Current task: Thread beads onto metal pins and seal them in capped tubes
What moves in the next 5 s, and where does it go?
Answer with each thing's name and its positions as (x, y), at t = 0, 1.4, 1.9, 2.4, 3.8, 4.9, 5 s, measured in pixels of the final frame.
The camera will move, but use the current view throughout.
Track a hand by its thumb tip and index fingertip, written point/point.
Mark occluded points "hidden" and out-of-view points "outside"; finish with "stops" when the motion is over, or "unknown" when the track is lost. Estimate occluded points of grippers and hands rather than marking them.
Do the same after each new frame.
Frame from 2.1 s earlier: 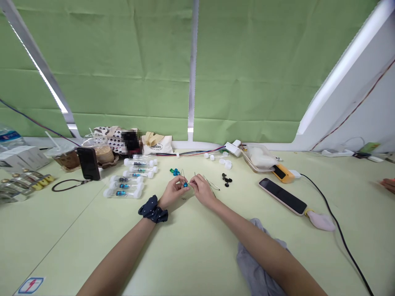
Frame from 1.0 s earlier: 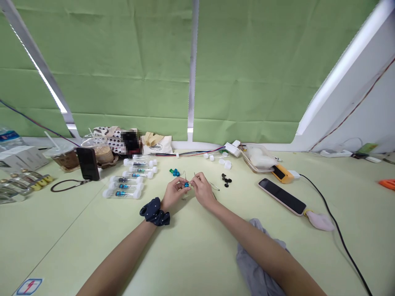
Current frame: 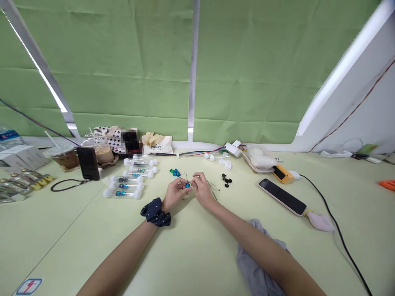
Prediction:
blue bead piece with metal pin: (188, 186) (188, 186) (186, 185) (185, 184) (178, 177) (184, 183) (185, 184)
left hand: (192, 189)/(188, 185) (192, 190)/(189, 186) (190, 188)/(188, 184) (189, 187)/(188, 183) (178, 179)/(179, 174) (184, 187)/(182, 183) (185, 187)/(183, 183)
right hand: (194, 182)/(192, 185) (192, 181)/(190, 187) (194, 182)/(190, 183) (193, 184)/(191, 187) (224, 176)/(222, 177) (191, 185)/(189, 183) (191, 184)/(190, 181)

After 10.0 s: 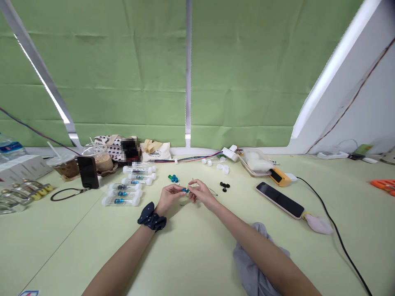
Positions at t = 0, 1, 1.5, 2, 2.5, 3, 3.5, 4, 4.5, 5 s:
right hand: (189, 186)/(190, 186) (188, 189)/(189, 186) (188, 186)/(189, 197) (189, 185)/(191, 196) (189, 185)/(191, 188) (188, 191)/(190, 187) stops

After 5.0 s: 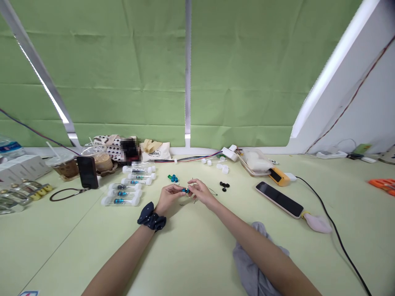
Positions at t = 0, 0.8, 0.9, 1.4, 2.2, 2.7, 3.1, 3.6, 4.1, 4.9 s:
blue bead piece with metal pin: (185, 190) (185, 190) (183, 189) (186, 192) (193, 184) (201, 176) (213, 164) (196, 182) (182, 182) (181, 187)
clear plastic tube: hidden hidden hidden hidden hidden hidden (191, 169) (189, 185) (182, 181) (182, 185)
left hand: (185, 194)/(183, 190) (185, 193)/(183, 190) (186, 192)/(183, 191) (191, 193)/(190, 192) (186, 177)/(188, 166) (182, 160)/(180, 158) (187, 173)/(187, 170) (184, 192)/(184, 188) (178, 190)/(178, 187) (176, 193)/(176, 188)
right hand: (189, 186)/(189, 185) (189, 187)/(188, 185) (188, 188)/(188, 182) (189, 187)/(185, 183) (200, 174)/(196, 174) (213, 166)/(207, 170) (228, 159)/(222, 162) (207, 169)/(204, 174) (204, 173)/(201, 174) (203, 179)/(202, 180)

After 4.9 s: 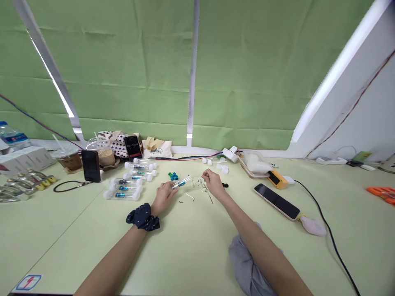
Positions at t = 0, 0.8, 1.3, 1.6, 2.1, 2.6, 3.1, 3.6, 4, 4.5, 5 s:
blue bead piece with metal pin: (181, 184) (184, 186) (184, 186) (184, 185) (183, 183) (185, 186) (185, 189) (185, 191) (184, 191) (187, 193) (184, 192)
clear plastic tube: (182, 183) (184, 184) (184, 184) (184, 184) (183, 182) (185, 184) (186, 189) stops
white tube cap: (225, 169) (225, 170) (225, 171) (222, 173) (203, 176) (199, 177) (198, 179) (198, 179) (199, 182) stops
left hand: (176, 190)/(177, 185) (179, 191)/(180, 187) (179, 191)/(181, 188) (179, 191)/(181, 188) (178, 190)/(180, 187) (180, 191)/(180, 187) (182, 194)/(183, 190) (182, 194)/(183, 193) (184, 195)/(182, 191) (187, 197)/(185, 194) (185, 196)/(183, 191)
right hand: (203, 178)/(202, 179) (218, 173)/(217, 164) (226, 173)/(222, 169) (223, 175)/(219, 172) (205, 170)/(207, 172) (199, 173)/(198, 174) (197, 177)/(196, 176) (197, 179)/(195, 178) (192, 185)/(193, 182) (195, 181)/(196, 183) (192, 182)/(190, 184)

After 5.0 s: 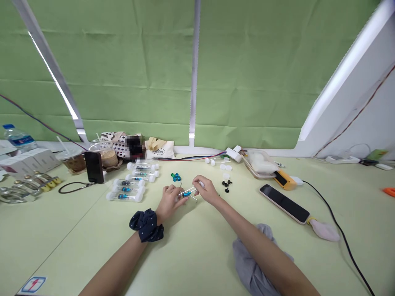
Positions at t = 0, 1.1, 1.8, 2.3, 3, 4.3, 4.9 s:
clear plastic tube: (189, 192) hidden (129, 183) stops
blue bead piece: hidden hidden (175, 179) (174, 179) (177, 185) (183, 187) (184, 188)
left hand: (188, 198)/(185, 193) (131, 179)/(138, 172) (163, 183)/(169, 176) (175, 181)/(177, 176) (181, 187)/(181, 184) (188, 190)/(187, 186) (189, 190)/(189, 188)
right hand: (194, 183)/(193, 186) (201, 186)/(199, 187) (207, 185)/(204, 181) (195, 191)/(193, 193) (196, 190)/(194, 190) (200, 186)/(197, 189) (198, 184)/(192, 184)

